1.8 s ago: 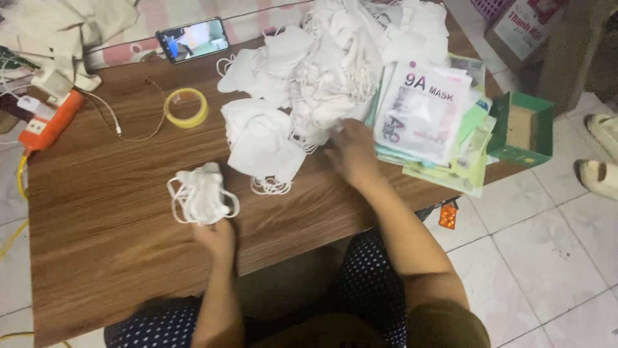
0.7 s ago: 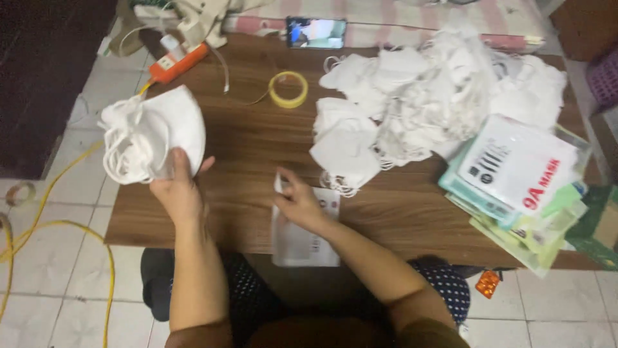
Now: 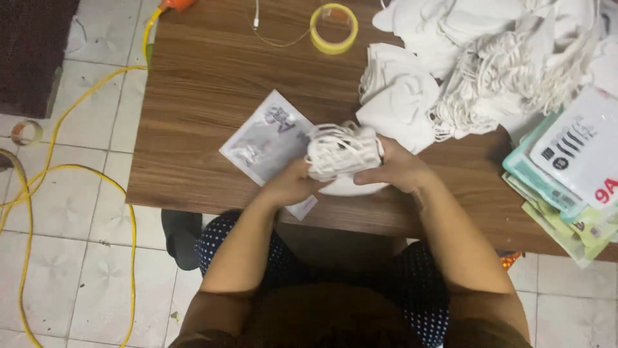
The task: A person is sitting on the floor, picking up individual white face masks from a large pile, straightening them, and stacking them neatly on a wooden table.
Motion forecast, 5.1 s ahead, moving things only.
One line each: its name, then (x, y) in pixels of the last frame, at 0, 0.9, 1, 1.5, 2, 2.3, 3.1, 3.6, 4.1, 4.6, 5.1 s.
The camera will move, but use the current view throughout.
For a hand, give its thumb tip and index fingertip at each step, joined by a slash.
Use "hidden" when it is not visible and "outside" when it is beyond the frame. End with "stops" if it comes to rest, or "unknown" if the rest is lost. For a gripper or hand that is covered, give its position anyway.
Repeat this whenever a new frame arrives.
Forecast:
bundle of white face masks: (345, 158) (317, 166) (322, 159) (319, 156) (317, 158) (278, 155) (285, 164) (195, 95) (203, 102) stops
9A MASK plastic pouch: (270, 145) (261, 144) (256, 141) (250, 142) (258, 142) (271, 146) (304, 151) (193, 78) (206, 86) stops
white face mask: hidden hidden hidden hidden hidden hidden (382, 119) (382, 119) (390, 112) (369, 145) (338, 158)
left hand: (329, 176)/(334, 157) (313, 153)/(309, 139) (304, 150)/(303, 137) (291, 148)/(290, 137) (301, 152)/(298, 130) (324, 171)/(326, 145) (271, 150)/(257, 129) (171, 98)/(146, 111) (307, 136)/(303, 119) (332, 150)/(322, 121) (313, 142)/(321, 141)
right hand: (360, 184)/(351, 145) (329, 172)/(325, 153) (329, 169)/(325, 152) (322, 163)/(328, 144) (310, 167)/(312, 151) (301, 175)/(297, 158) (305, 161)/(298, 131) (385, 136)/(388, 121) (371, 140)/(372, 127) (376, 145)/(371, 139) (388, 134)/(388, 128)

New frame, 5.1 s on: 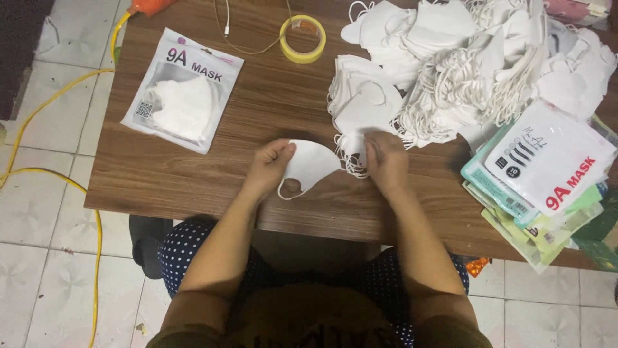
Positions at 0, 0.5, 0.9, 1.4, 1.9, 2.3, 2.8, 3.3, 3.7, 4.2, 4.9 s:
white face mask: (310, 162) (311, 159) (301, 157) (311, 178) (316, 174) (319, 168) (312, 161) (307, 158) (308, 158) (303, 161) (318, 174)
white face mask: (367, 118) (361, 132) (329, 183) (320, 185) (316, 173) (316, 169) (308, 162) (304, 159) (304, 159) (302, 161) (319, 172)
small stack of white face masks: hidden hidden (376, 136) (376, 136) (376, 136) (369, 140) (369, 156) (386, 159) (382, 162) (374, 125) (380, 122)
left hand: (291, 147)/(299, 147) (294, 147)/(298, 144) (289, 147)/(293, 143) (300, 158)/(308, 159) (300, 158)/(305, 155) (292, 151)/(299, 150) (282, 144)/(290, 143) (276, 140)/(283, 139) (276, 141)/(283, 140) (279, 143)/(286, 141) (302, 153)/(308, 152)
right hand: (363, 142)/(363, 136) (363, 128)/(362, 124) (348, 154)/(345, 150) (331, 160)/(329, 159) (343, 155)/(345, 149) (374, 145)/(389, 118) (387, 150)/(385, 137) (396, 143)/(392, 148) (387, 152)/(393, 123) (375, 125)/(381, 95) (392, 118)/(395, 110)

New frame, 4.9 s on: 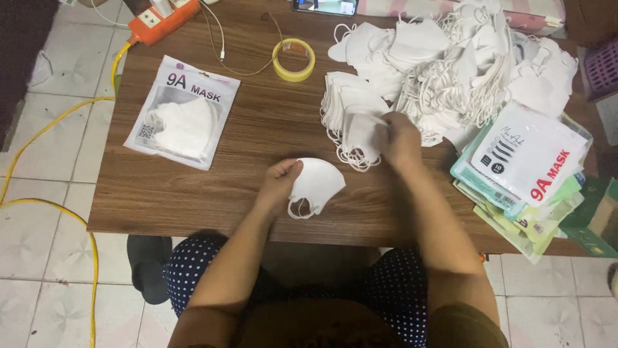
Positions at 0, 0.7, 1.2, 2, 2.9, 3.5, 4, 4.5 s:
white face mask: (365, 132) (324, 186) (319, 188) (317, 173) (304, 171) hidden hidden hidden
white face mask: hidden hidden hidden (362, 131) (338, 178) (324, 184) (322, 184) (320, 178)
right hand: (380, 128)/(381, 121) (331, 172)/(333, 170) (328, 176)/(334, 159) (367, 139)/(377, 114) (346, 165)/(347, 161) (333, 171)/(335, 171) (331, 181)/(331, 167) (360, 138)/(368, 112)

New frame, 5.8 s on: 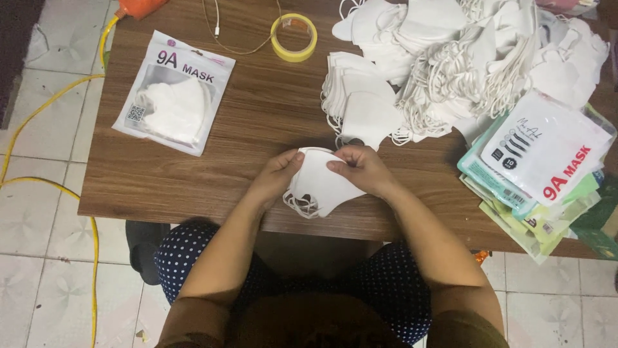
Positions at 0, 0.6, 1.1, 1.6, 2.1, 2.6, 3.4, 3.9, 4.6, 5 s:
white face mask: (324, 182) (321, 179) (327, 173) (314, 163) (307, 160) hidden hidden hidden hidden hidden
white face mask: hidden hidden hidden (361, 118) (353, 173) (326, 185) (313, 168) (298, 167) hidden hidden
white face mask: hidden hidden hidden hidden hidden hidden (363, 116) (334, 179) (320, 184) (310, 169)
left hand: (298, 155)/(310, 157) (308, 162)/(315, 159) (305, 162)/(317, 151) (293, 155)/(305, 140) (299, 152)/(303, 142) (310, 163)/(315, 160) (299, 154)/(304, 151) (298, 153)/(306, 152) (307, 163)/(311, 158) (300, 155)/(305, 150)
right hand: (329, 166)/(330, 169) (323, 172)/(334, 144) (343, 138)/(348, 130) (361, 118)/(371, 97) (355, 160)/(357, 149) (325, 173)/(326, 164) (366, 116)/(374, 104) (334, 164)/(338, 155) (320, 167)/(323, 163) (352, 122)/(354, 106)

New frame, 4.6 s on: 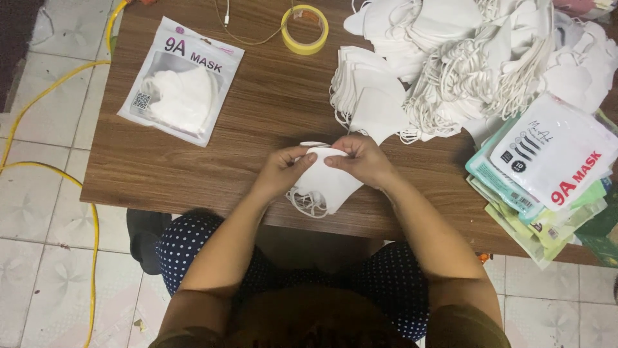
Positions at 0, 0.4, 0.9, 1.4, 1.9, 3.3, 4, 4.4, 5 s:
white face mask: (326, 180) (316, 164) (313, 162) hidden hidden hidden hidden hidden hidden
white face mask: (378, 113) (367, 117) (369, 122) (336, 177) (330, 180) (291, 143) (295, 143) (299, 144) (321, 164)
thick stack of white face masks: hidden hidden hidden hidden (419, 116) (400, 107) (361, 134) (366, 148) (403, 137)
left hand: (314, 159)/(318, 154) (306, 150)/(311, 145) (298, 145)/(304, 141) (306, 149)/(311, 147) (312, 155)/(317, 150) (271, 133)/(273, 124) (268, 131)/(271, 125) (269, 131)/(271, 125) (295, 146)/(298, 144)
right hand: (327, 163)/(330, 159) (360, 119)/(363, 103) (378, 112)/(379, 103) (333, 164)/(333, 156) (329, 162)/(331, 157) (407, 102)/(419, 67) (358, 129)/(368, 103) (359, 151)/(371, 120) (398, 135)/(412, 113)

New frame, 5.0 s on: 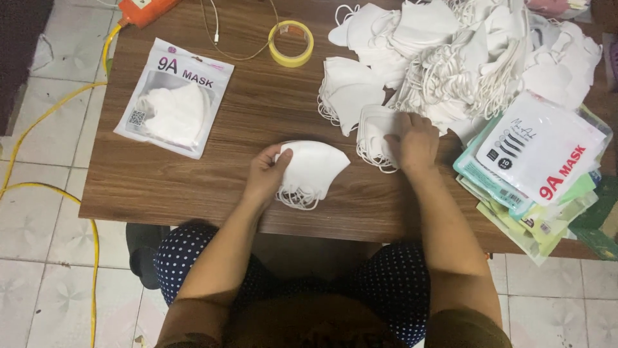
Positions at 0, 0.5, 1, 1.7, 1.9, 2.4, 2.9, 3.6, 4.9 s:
white face mask: hidden (383, 130) (385, 129) (329, 178) (329, 179) (320, 172) (317, 165) hidden hidden
white face mask: hidden hidden hidden (384, 132) (384, 132) (379, 135) (382, 131) (331, 174) (320, 181)
left hand: (288, 152)/(291, 150) (295, 153)/(302, 139) (296, 162)/(308, 155) (305, 161)/(310, 158) (303, 160)/(308, 159) (300, 153)/(304, 153) (292, 148)/(298, 142) (302, 153)/(309, 150) (309, 164)/(317, 161)
right hand: (389, 137)/(402, 115) (392, 135)/(398, 121) (398, 123)/(402, 118) (344, 152)/(345, 144) (386, 131)/(390, 119) (390, 140)/(399, 124) (392, 134)/(400, 125) (339, 166)/(340, 157) (324, 164)/(327, 160)

